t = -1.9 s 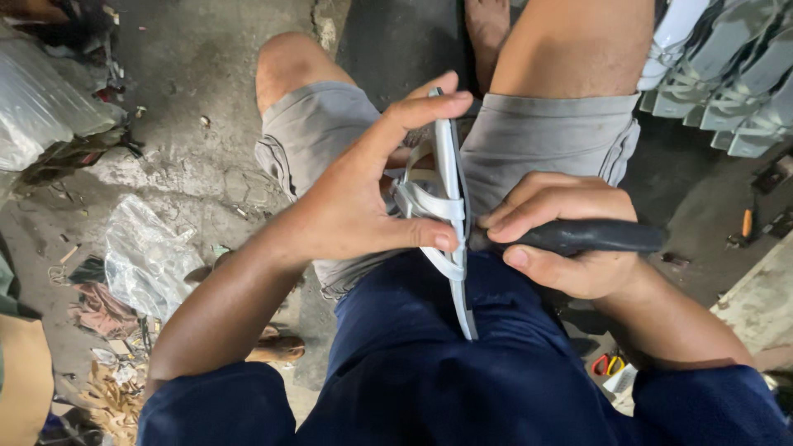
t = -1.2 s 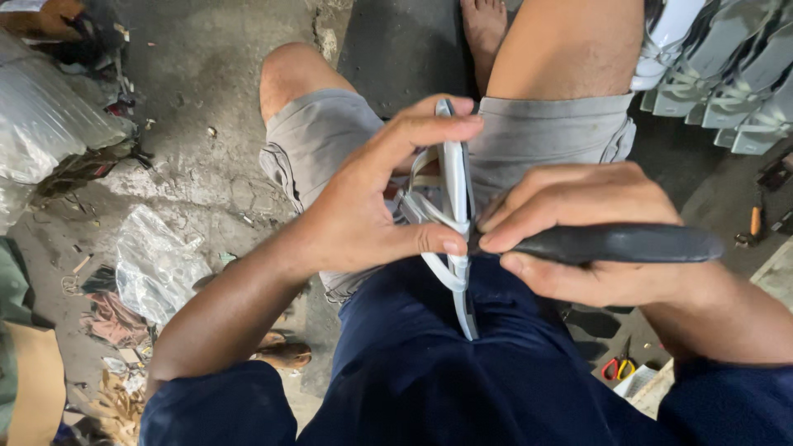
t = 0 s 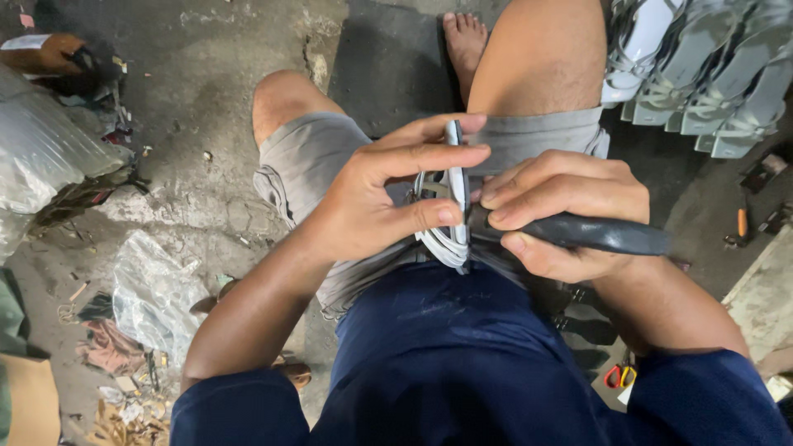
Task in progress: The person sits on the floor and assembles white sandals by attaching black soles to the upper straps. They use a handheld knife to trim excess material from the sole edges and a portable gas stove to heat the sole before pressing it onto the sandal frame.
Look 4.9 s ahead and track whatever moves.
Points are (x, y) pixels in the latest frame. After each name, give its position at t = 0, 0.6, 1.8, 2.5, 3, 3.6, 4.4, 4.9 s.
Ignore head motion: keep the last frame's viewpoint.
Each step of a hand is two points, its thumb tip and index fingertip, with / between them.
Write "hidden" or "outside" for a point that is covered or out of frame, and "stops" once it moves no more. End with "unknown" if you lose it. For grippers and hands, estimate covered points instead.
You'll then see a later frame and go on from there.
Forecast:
white strappy sandal with black sole: (454, 198) (458, 207) (428, 200) (423, 183) (431, 190) (423, 172) (424, 180) (428, 182)
black-handled hammer: (576, 232) (616, 266) (531, 240) (536, 240) (527, 232) (521, 238) (529, 256) (533, 253)
left hand: (462, 226)/(477, 164) (461, 260)/(488, 136) (453, 250)/(481, 210) (450, 269)/(461, 165) (443, 259)/(457, 177) (455, 220)/(414, 133) (447, 273)/(442, 163) (448, 265)/(450, 176)
right hand: (502, 234)/(502, 218) (524, 269)/(522, 249) (484, 250)/(481, 237) (490, 265)/(478, 251) (486, 259)/(476, 247) (467, 234)/(482, 200) (475, 277)/(468, 262) (476, 271)/(474, 258)

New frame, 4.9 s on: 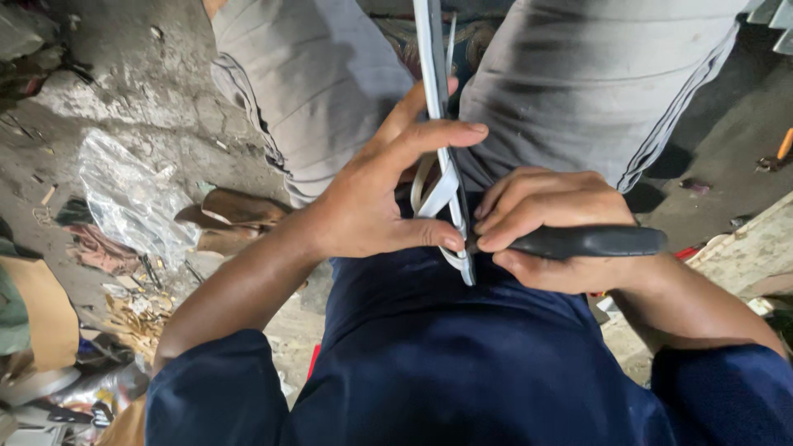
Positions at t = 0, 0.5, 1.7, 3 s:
white strappy sandal with black sole: (442, 142) (451, 143) (448, 163) outside
black-handled hammer: (570, 242) (586, 229) hidden (529, 225)
left hand: (460, 249)/(472, 136) (465, 252)/(490, 141) (456, 220)/(455, 79) (530, 184)/(644, 98)
right hand: (494, 257)/(493, 241) (510, 257)/(500, 240) (505, 224)/(498, 208) (635, 132)/(622, 102)

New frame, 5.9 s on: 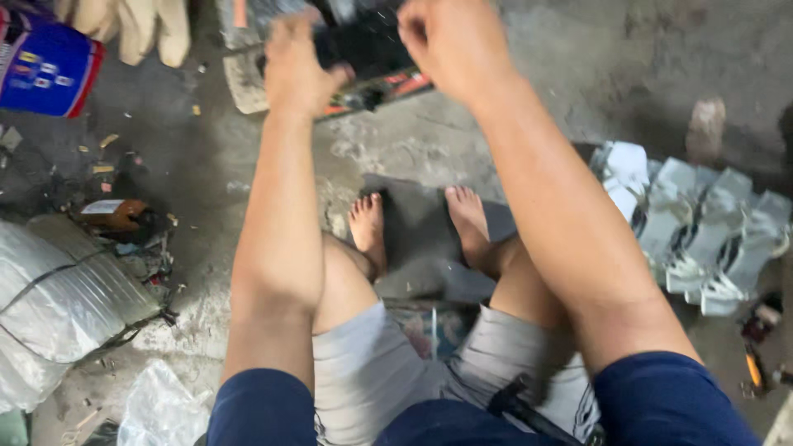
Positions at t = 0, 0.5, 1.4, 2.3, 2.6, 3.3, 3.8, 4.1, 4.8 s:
black rubber sole: hidden hidden hidden outside outside (293, 5) outside outside outside
black rubber sole: (365, 47) (353, 58) (360, 57) (355, 65) stops
left hand: (349, 69)/(314, 6) (348, 96)/(328, 39) (346, 73)/(331, 48) (332, 117)/(277, 34) (321, 110)/(305, 42) (347, 28)/(345, 14) (342, 39)/(319, 15) (335, 59)/(307, 29) (289, 39)/(270, 26)

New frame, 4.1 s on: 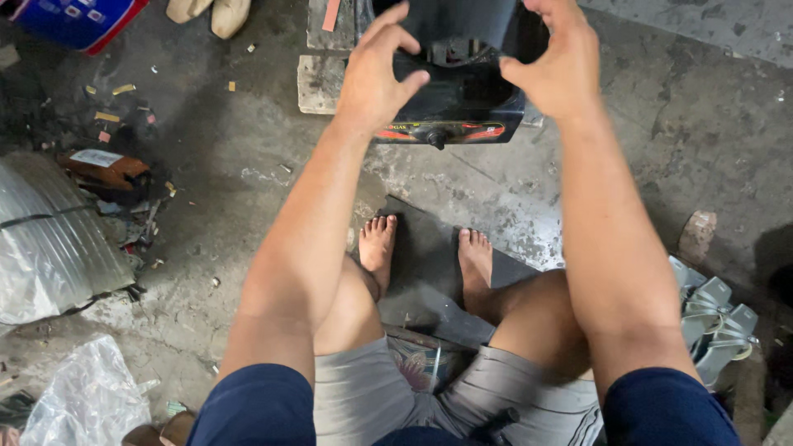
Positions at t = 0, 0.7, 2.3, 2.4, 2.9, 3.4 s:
black rubber sole: (458, 22) (420, 14) outside stops
white strappy sandal with tan underside: hidden hidden outside outside (613, 372) (580, 380)
left hand: (424, 80)/(409, 44) (375, 44)/(363, 25) (454, 303)/(452, 268) (511, 324)/(513, 285) (631, 443)/(646, 412) outside/(589, 429)
right hand: (501, 62)/(526, 6) (591, 66)/(650, 22) outside outside outside/(663, 418) (633, 421)/(638, 399)

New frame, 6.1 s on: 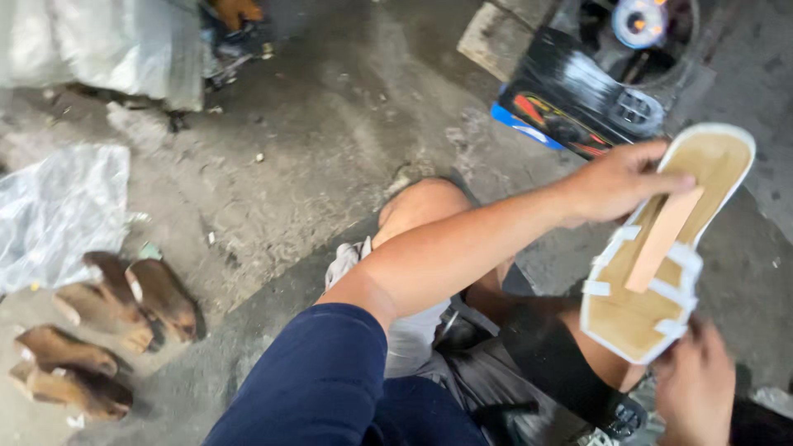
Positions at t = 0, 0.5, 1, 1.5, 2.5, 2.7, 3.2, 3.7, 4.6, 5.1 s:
black rubber sole: (567, 369) (691, 433) (601, 436) (569, 407) (571, 409) (564, 402) (617, 402) (590, 400) (609, 399) (578, 365)
white strappy sandal with tan underside: (663, 242) (616, 249) (585, 380) (563, 389) (576, 394) (569, 387) (639, 376) (597, 367) (649, 393) (620, 358)
left hand: (689, 183)/(690, 171) (635, 195)/(674, 136) (585, 354)/(608, 306) (575, 353)/(604, 345) (586, 382)/(603, 340) (586, 375)/(595, 315) (516, 381)/(539, 324) (569, 406)/(556, 396) (638, 390)/(658, 371) (611, 327)/(613, 315)
right hand: (666, 339)/(682, 324) outside outside/(647, 422) (582, 407)/(596, 390) (583, 413)/(603, 386) (570, 420)/(598, 380) (693, 420)/(710, 423) (642, 385)/(675, 390) (645, 404)/(674, 401) (623, 409)/(642, 369)

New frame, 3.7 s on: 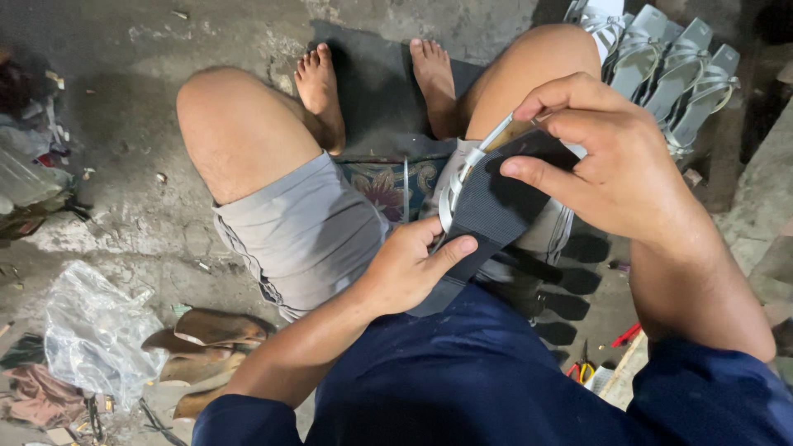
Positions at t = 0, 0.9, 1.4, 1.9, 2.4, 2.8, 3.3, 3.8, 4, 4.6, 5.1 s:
black rubber sole: (493, 217) (464, 232) (430, 214) (451, 169) (426, 159) (429, 158) (429, 161) (426, 168) (430, 168) (447, 172) (624, 255)
white strappy sandal with tan underside: (468, 186) (476, 205) (439, 185) (447, 190) (435, 188) (438, 186) (438, 183) (432, 187) (435, 188) (450, 193) (608, 300)
left hand: (472, 243)/(473, 232) (457, 217)/(458, 179) (385, 175)/(383, 154) (407, 212)/(394, 170) (457, 201)/(459, 178) (462, 188)/(463, 176) (469, 193)/(481, 175) (475, 200)/(478, 182) (474, 200)/(474, 183) (468, 209)/(472, 182) (581, 362)/(598, 299)
right hand: (509, 171)/(545, 145) (490, 214)/(519, 181) (489, 226)/(492, 159) (494, 191)/(506, 172) (471, 202)/(480, 185) (474, 193)/(483, 183) (499, 202)/(504, 177) (509, 198)/(512, 181) (522, 208)/(516, 188) (537, 210)/(520, 186) (677, 379)/(691, 343)

